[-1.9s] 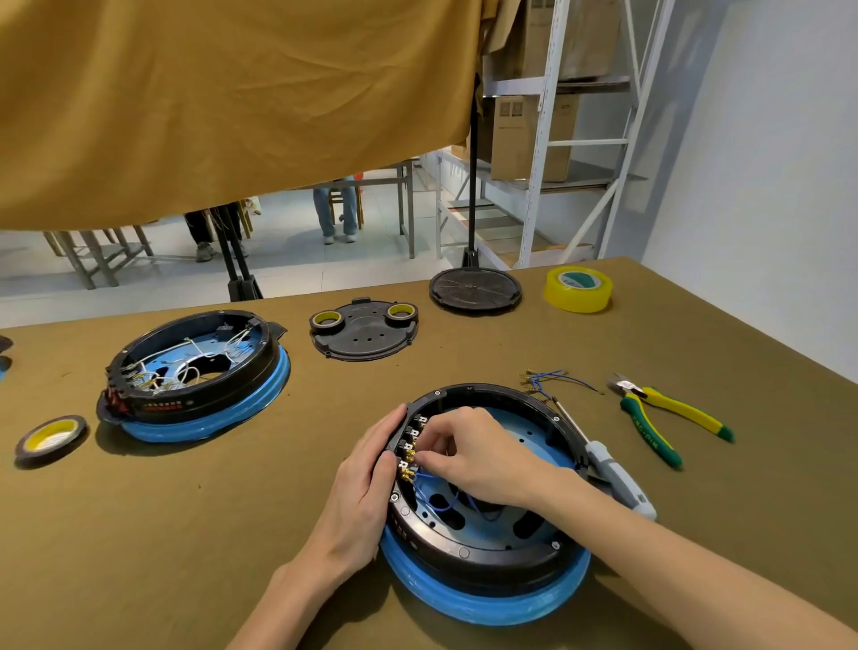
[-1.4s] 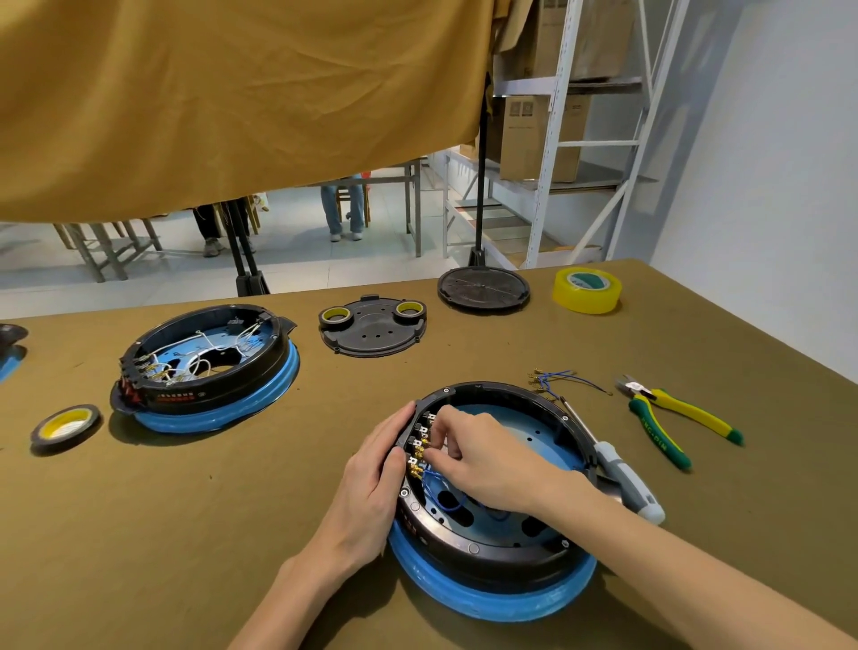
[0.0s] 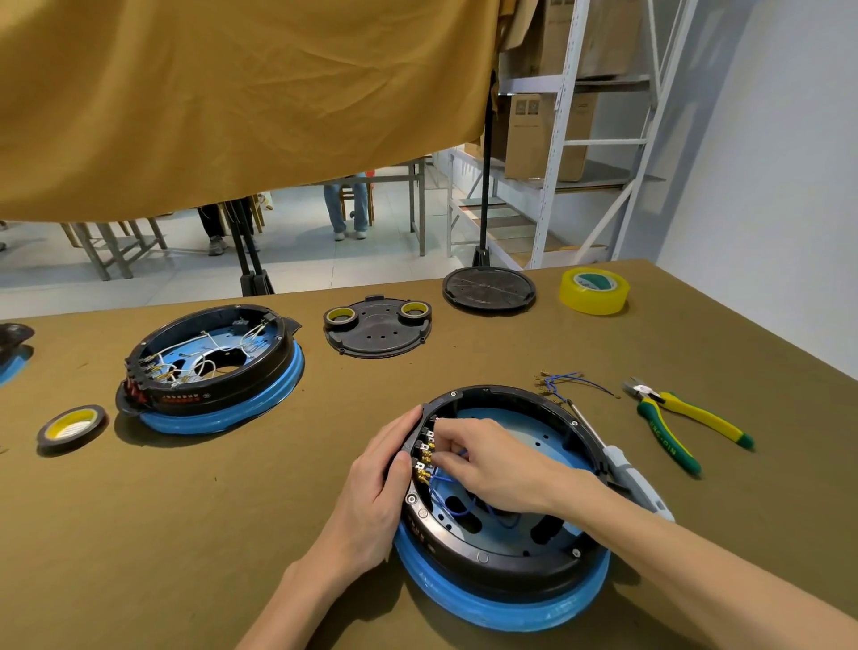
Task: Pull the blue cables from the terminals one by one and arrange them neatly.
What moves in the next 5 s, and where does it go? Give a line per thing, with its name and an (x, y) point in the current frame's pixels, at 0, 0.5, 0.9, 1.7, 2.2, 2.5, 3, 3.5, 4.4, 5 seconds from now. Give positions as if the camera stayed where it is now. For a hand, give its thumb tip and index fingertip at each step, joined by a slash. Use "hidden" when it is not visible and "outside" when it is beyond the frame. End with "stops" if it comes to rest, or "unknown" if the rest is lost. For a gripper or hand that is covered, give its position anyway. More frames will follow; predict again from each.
short blue cable with brass connectors: hidden hidden hidden hidden hidden (457, 466) (445, 468) (467, 441) (487, 429) (560, 375)
left hand: (413, 448)/(422, 406) (413, 447)/(421, 406) (412, 449)/(421, 409) (417, 448)/(424, 408) (418, 447)/(425, 407) (420, 446)/(428, 407) (427, 434)/(431, 435) (441, 421)/(452, 430) (468, 414)/(477, 421) (432, 411)/(450, 397)
right hand: (433, 454)/(449, 466) (434, 454)/(449, 468) (434, 456)/(452, 470) (438, 457)/(456, 472) (444, 459)/(464, 473) (447, 432)/(458, 449) (437, 445)/(429, 434) (475, 437)/(461, 435) (498, 429)/(483, 429) (567, 370)/(567, 376)

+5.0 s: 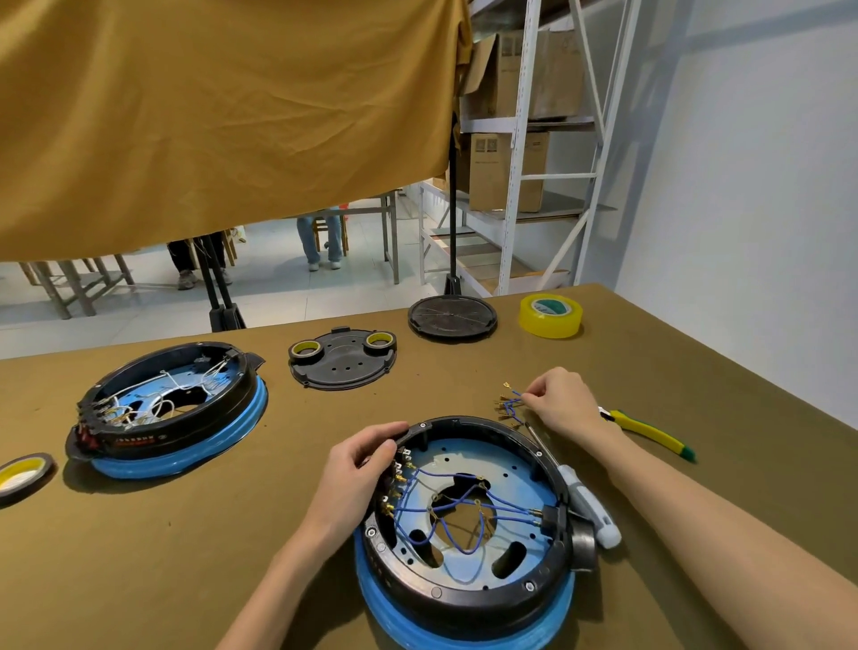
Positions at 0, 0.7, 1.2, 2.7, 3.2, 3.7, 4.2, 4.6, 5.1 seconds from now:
short blue cable with brass connectors: (409, 493) (409, 493) (399, 507) (400, 502) (402, 504) (406, 505) stops
left hand: (389, 441)/(407, 425) (376, 456)/(390, 436) (382, 478)/(387, 439) stops
right hand: (523, 393)/(524, 399) (395, 473)/(399, 484) (392, 501)/(398, 509) (394, 503)/(407, 512) (396, 505)/(406, 514) (394, 502)/(401, 505) (389, 504)/(401, 511) (391, 502)/(400, 510) (395, 506)/(403, 516)

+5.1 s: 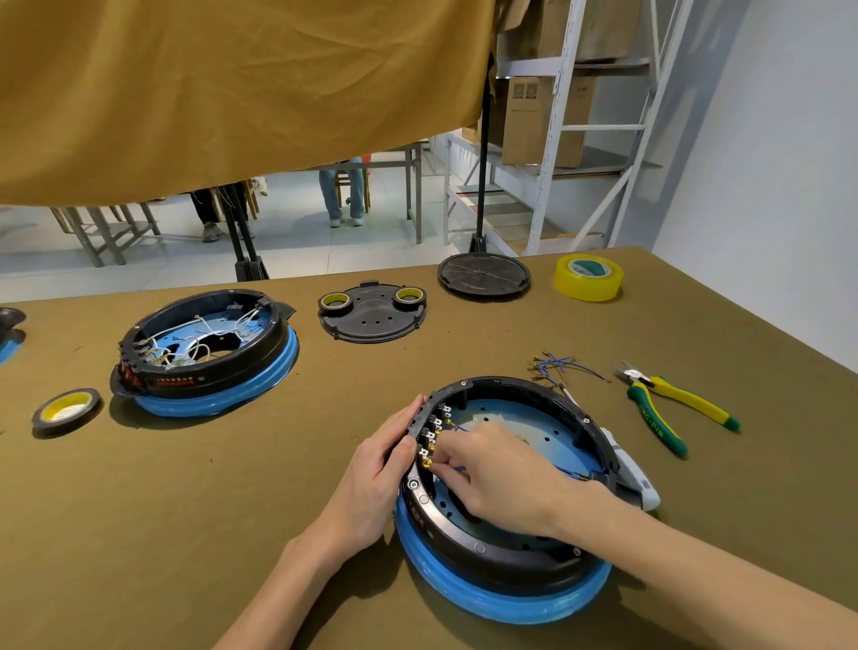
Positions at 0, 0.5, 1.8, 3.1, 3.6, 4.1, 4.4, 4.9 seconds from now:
short blue cable with brass connectors: (440, 462) (443, 460) (470, 399) (536, 353) (562, 360) (561, 363) (573, 367) (573, 367)
left hand: (418, 432)/(420, 395) (420, 431)/(424, 392) (456, 379)/(459, 373) (437, 393)/(454, 386) (421, 405)/(443, 387) (418, 405)/(441, 390) (418, 404)/(430, 383) (422, 408)/(431, 385)
right hand: (432, 457)/(439, 468) (435, 439)/(442, 455) (470, 402)/(465, 430) (544, 350)/(538, 369) (574, 352)/(563, 350) (568, 361)/(562, 359) (485, 381)/(478, 385) (447, 422)/(459, 439)

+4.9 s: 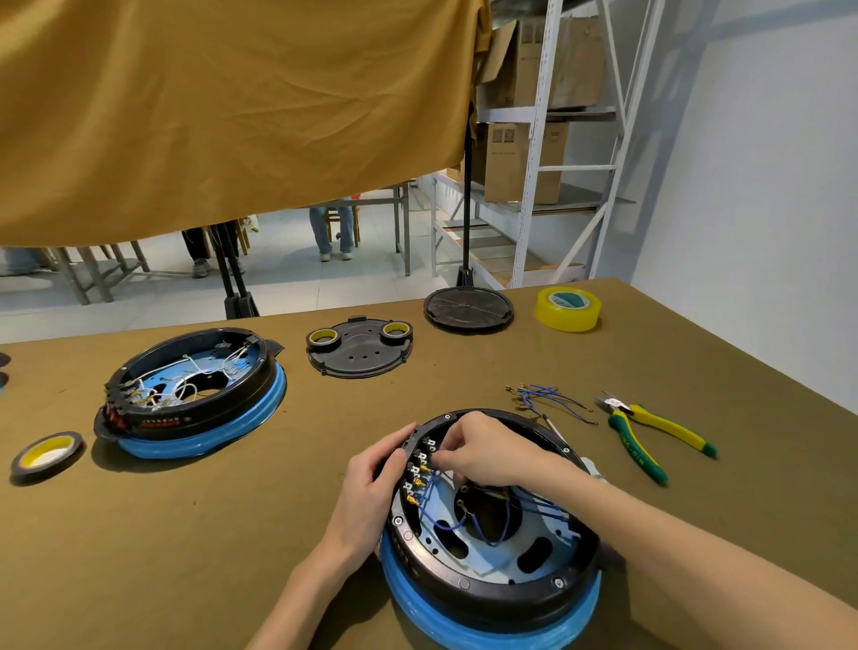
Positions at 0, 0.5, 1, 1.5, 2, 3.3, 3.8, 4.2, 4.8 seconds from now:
right hand: (432, 456)/(445, 473) (430, 462)/(441, 468) (433, 459)/(442, 473) (440, 459)/(444, 476) (441, 458)/(451, 480) (421, 472)/(434, 480) stops

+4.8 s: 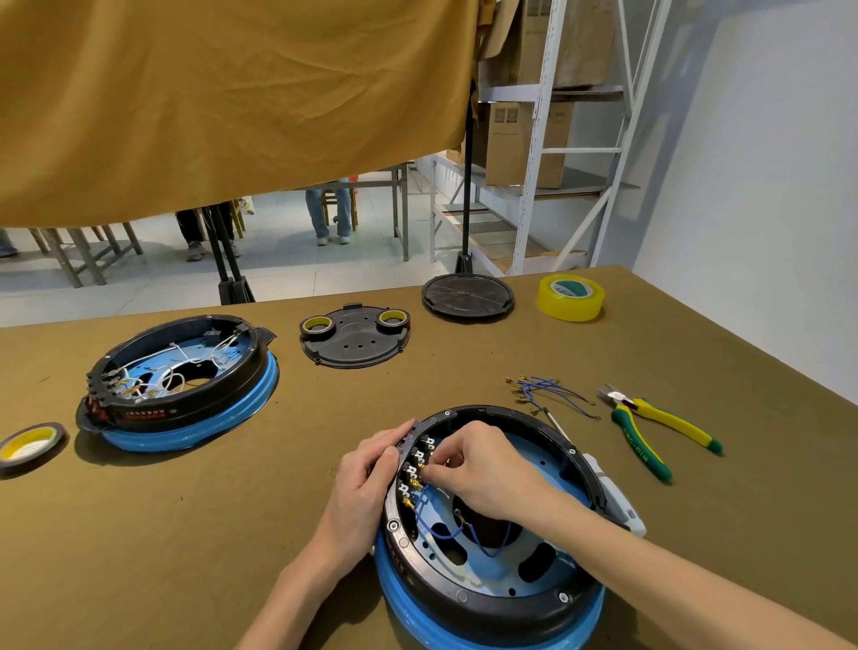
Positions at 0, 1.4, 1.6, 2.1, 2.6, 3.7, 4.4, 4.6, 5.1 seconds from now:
long blue cable with brass connectors: (491, 551) (491, 551) (491, 551) (491, 551) (422, 503) (422, 503) (423, 509) (425, 507) (477, 468)
left hand: (396, 442)/(412, 419) (395, 443)/(411, 420) (394, 444)/(411, 419) (396, 442)/(414, 417) (397, 440)/(414, 418) (394, 444)/(412, 419) (395, 444)/(411, 420) (395, 444)/(410, 420) (428, 438)/(443, 428)
right hand: (419, 463)/(431, 481) (414, 480)/(429, 498) (413, 477)/(428, 497) (414, 473)/(427, 483) (399, 494)/(411, 504) (403, 493)/(416, 507) (404, 499)/(418, 510) (406, 494)/(415, 504) (435, 405)/(437, 415)

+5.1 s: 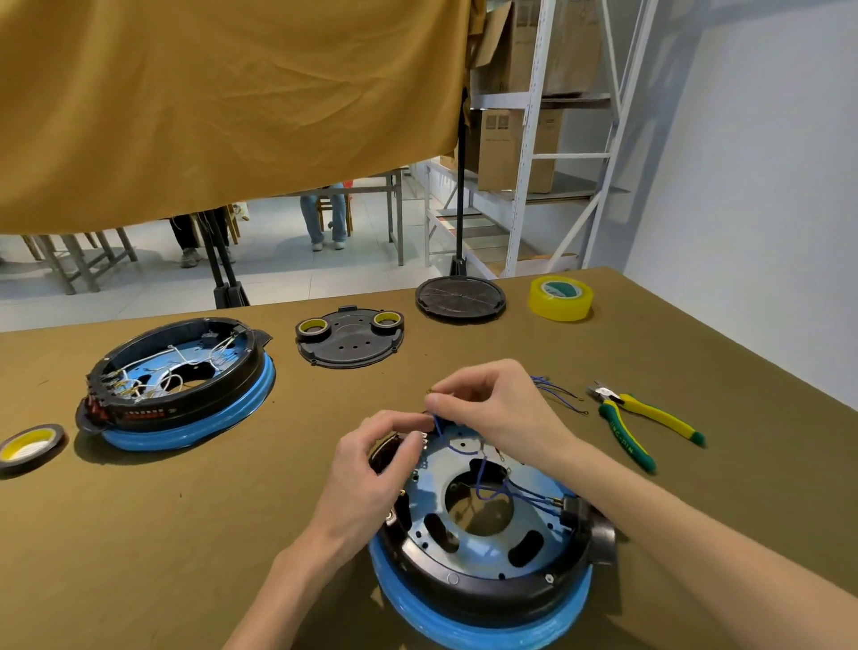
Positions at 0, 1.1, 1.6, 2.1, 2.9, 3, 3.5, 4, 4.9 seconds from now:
long blue cable with brass connectors: (466, 456) (526, 505) (525, 510) (527, 512) (521, 513) (525, 513) (521, 512) (521, 515) (502, 453)
left hand: (420, 430)/(435, 420) (534, 514)/(537, 507) (539, 503)/(532, 502) (537, 503)/(519, 513) (531, 503)/(527, 510) (532, 498)/(526, 509) (532, 500)/(529, 509) (528, 503)/(527, 508) (500, 463)/(521, 436)
right hand: (427, 398)/(429, 407) (528, 405)/(521, 425) (529, 405)/(522, 424) (529, 405)/(523, 425) (527, 404)/(521, 424) (527, 404)/(521, 424) (528, 403)/(521, 422) (527, 402)/(522, 423) (517, 438)/(499, 436)

